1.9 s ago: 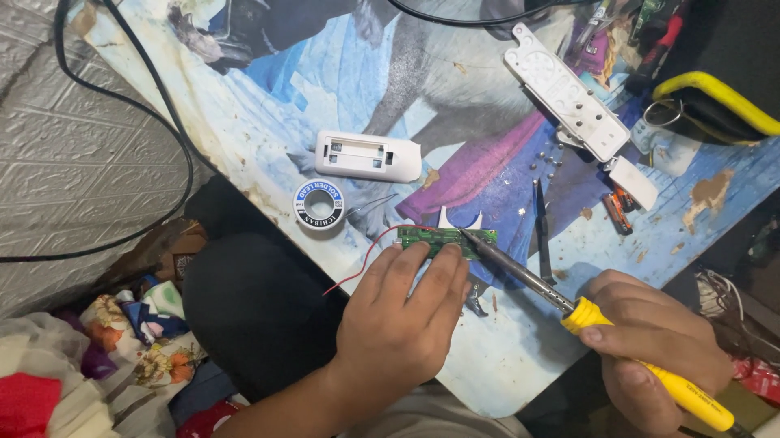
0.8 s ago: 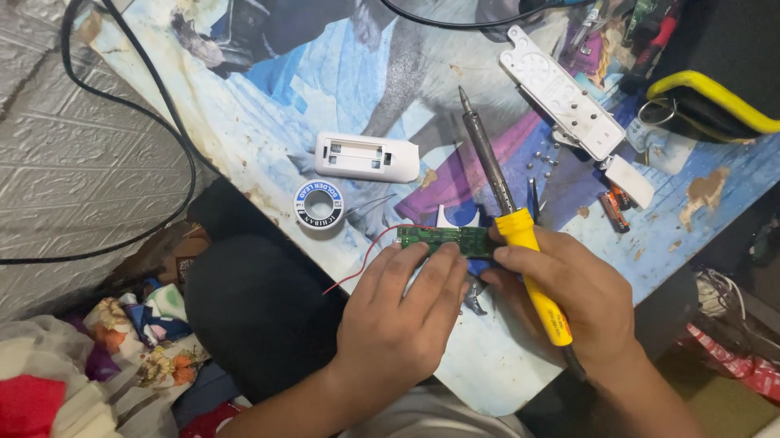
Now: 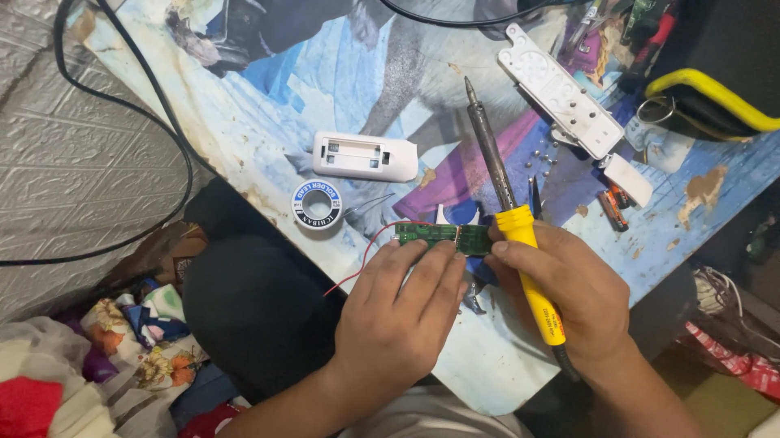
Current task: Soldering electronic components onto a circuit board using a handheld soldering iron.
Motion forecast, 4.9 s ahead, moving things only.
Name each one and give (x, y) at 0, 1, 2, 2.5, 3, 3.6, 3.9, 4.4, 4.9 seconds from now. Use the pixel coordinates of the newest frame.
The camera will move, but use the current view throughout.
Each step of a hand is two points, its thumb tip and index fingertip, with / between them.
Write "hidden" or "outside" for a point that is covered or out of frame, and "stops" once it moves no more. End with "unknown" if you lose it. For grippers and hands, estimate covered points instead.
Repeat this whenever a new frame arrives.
yellow-handled soldering iron: (517, 225) (515, 226) (512, 225) (510, 225) (574, 269) (580, 315) (578, 316) (583, 317) (577, 318)
right hand: (497, 268)/(501, 250) (494, 270)/(500, 247) (490, 270)/(498, 247) (491, 272)/(496, 248) (593, 330)/(585, 271) (605, 349)/(584, 320) stops

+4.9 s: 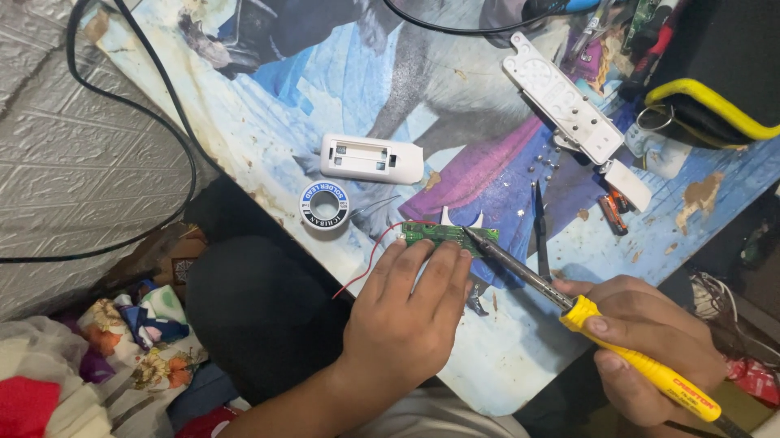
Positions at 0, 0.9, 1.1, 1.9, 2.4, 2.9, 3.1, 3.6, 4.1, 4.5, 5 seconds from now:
yellow-handled soldering iron: (581, 316) (672, 330) (607, 266) (614, 301) (621, 309) (619, 309) (612, 288) (557, 252) (545, 250) (600, 284) (574, 347)
thin red wire: (373, 249) (373, 249) (373, 249) (373, 249) (373, 249) (373, 249) (381, 241) (398, 223) (393, 225) (396, 221) (388, 229)
left hand: (470, 277)/(464, 257) (470, 278)/(464, 259) (468, 279)/(463, 259) (469, 278)/(466, 257) (467, 286)/(462, 260) (428, 262)/(419, 246) (434, 259)/(424, 250) (436, 257)/(433, 248) (433, 255)/(432, 250) (388, 226)/(376, 210) (328, 206)/(333, 194)
right hand: (609, 348)/(589, 322) (681, 350)/(670, 319) (656, 320)/(630, 326) (639, 348)/(633, 306) (646, 356)/(638, 314) (644, 355)/(636, 315) (618, 339)/(628, 297) (527, 328)/(536, 287) (519, 330)/(526, 285) (586, 359)/(593, 313) (582, 389)/(589, 346)

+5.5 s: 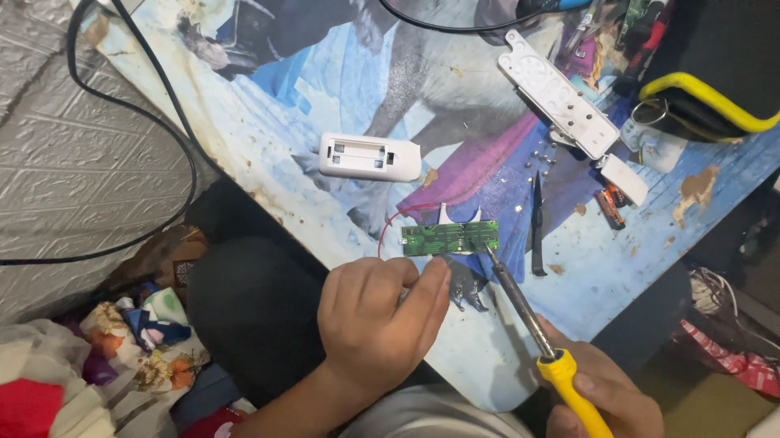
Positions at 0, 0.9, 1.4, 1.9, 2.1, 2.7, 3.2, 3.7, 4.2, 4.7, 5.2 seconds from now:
yellow-handled soldering iron: (558, 369) (536, 364) (535, 365) stops
right hand: (585, 373)/(544, 322) (555, 376)/(538, 332) (555, 377)/(536, 331) (555, 378)/(537, 330) (546, 392)/(541, 365) (538, 384)/(550, 367) (541, 392)/(547, 365) (545, 385)/(541, 340) (541, 397)/(543, 363) (540, 393)/(542, 352) (540, 386)/(544, 366)

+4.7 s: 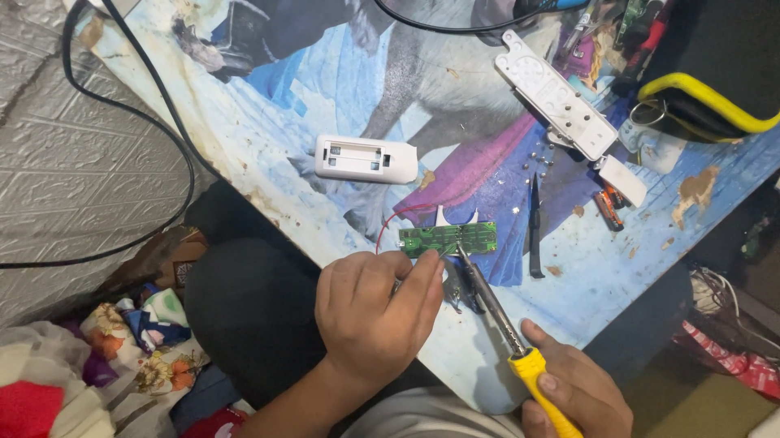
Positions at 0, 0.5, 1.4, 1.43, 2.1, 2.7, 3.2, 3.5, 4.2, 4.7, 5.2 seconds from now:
yellow-handled soldering iron: (528, 366) (527, 367) (559, 365) (559, 363) (556, 362) (572, 253) (532, 225) (534, 226) (532, 230) (529, 234) (601, 338)
green circuit board: (447, 240) (447, 240) (447, 239) (447, 239) (444, 239) (455, 252) (455, 263) (457, 266) (456, 273) (454, 273) (444, 259)
left hand: (437, 265)/(434, 256) (437, 265)/(432, 255) (445, 261)/(440, 220) (442, 258)/(440, 221) (439, 256)/(436, 223) (449, 266)/(442, 238) (453, 281)/(444, 243) (462, 279)/(449, 249) (465, 282)/(446, 259) (462, 281)/(445, 262) (456, 263)/(436, 247)
right hand: (538, 396)/(540, 355) (538, 389)/(542, 370) (560, 408)/(554, 374) (559, 409)/(556, 373) (555, 405)/(556, 373) (509, 304)/(549, 283) (484, 285)/(519, 257) (486, 285)/(522, 259) (486, 290)/(521, 266) (483, 293)/(517, 268) (627, 365)/(604, 333)

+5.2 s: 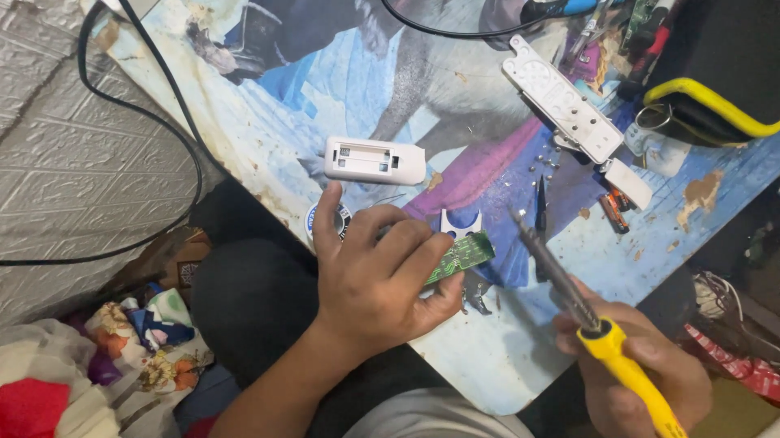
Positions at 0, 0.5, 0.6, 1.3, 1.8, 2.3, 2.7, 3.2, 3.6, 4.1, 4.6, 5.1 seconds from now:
yellow-handled soldering iron: (603, 339) (581, 352) (578, 351) (603, 341) (602, 334) (601, 333) (600, 334) (603, 334) (599, 335) (601, 334) stops
green circuit board: (448, 260) (448, 260) (448, 262) (451, 266) (453, 272) stops
left hand: (460, 264)/(441, 248) (457, 267)/(441, 249) (457, 267)/(440, 250) (460, 272)/(443, 256) (463, 280)/(448, 263) stops
right hand: (630, 367)/(607, 334) (616, 380)/(600, 347) (614, 377)/(600, 344) (644, 379)/(627, 340) (641, 359)/(617, 325) (644, 360)/(619, 327) (642, 360)/(619, 326) (644, 360)/(619, 327) (641, 359)/(616, 328) (646, 363)/(620, 330) stops

